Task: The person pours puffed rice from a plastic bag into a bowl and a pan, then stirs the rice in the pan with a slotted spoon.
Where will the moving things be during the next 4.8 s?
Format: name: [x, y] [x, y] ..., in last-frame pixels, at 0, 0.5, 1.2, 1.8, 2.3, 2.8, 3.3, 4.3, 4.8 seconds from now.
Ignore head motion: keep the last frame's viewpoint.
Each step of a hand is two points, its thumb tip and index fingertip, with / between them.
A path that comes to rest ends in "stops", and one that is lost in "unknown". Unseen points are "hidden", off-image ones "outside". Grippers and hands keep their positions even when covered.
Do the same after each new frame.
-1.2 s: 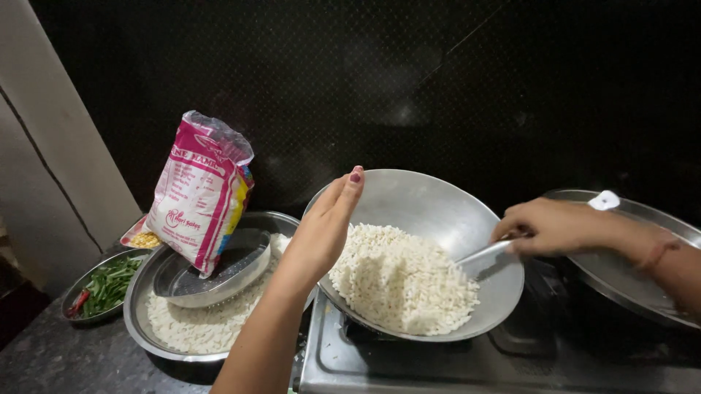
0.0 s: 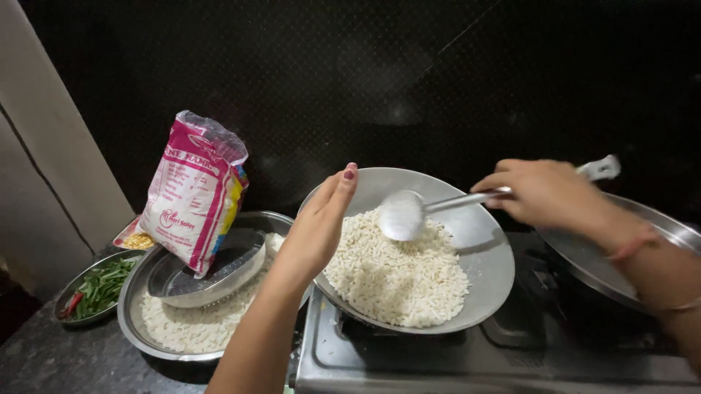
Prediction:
metal slotted spoon: [476, 198] [443, 231] [464, 207] [474, 202] [482, 241] [462, 205] [531, 198] [456, 207] [527, 195]
left hand: [348, 174]/[356, 174] [346, 178]/[354, 176] [347, 181]/[354, 184] [342, 183]/[350, 183] stops
right hand: [489, 206]/[481, 195] [454, 240]/[447, 226] [485, 220]/[478, 205] [506, 211]/[489, 202] [491, 245]/[475, 234] [484, 212]/[475, 212] [539, 210]/[530, 197] [483, 209]/[476, 209] [542, 201]/[545, 188]

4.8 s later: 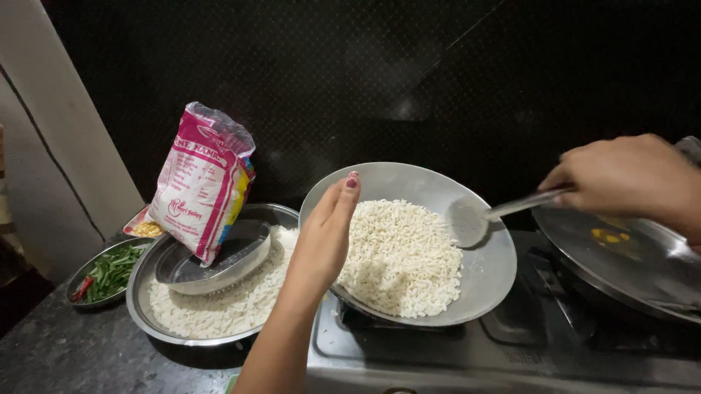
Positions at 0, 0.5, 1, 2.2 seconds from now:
metal slotted spoon: [542, 198] [433, 205] [510, 183] [552, 191]
right hand: [558, 206]/[561, 191] [461, 205]/[439, 201] [557, 186]/[525, 182] [595, 197]/[573, 182]

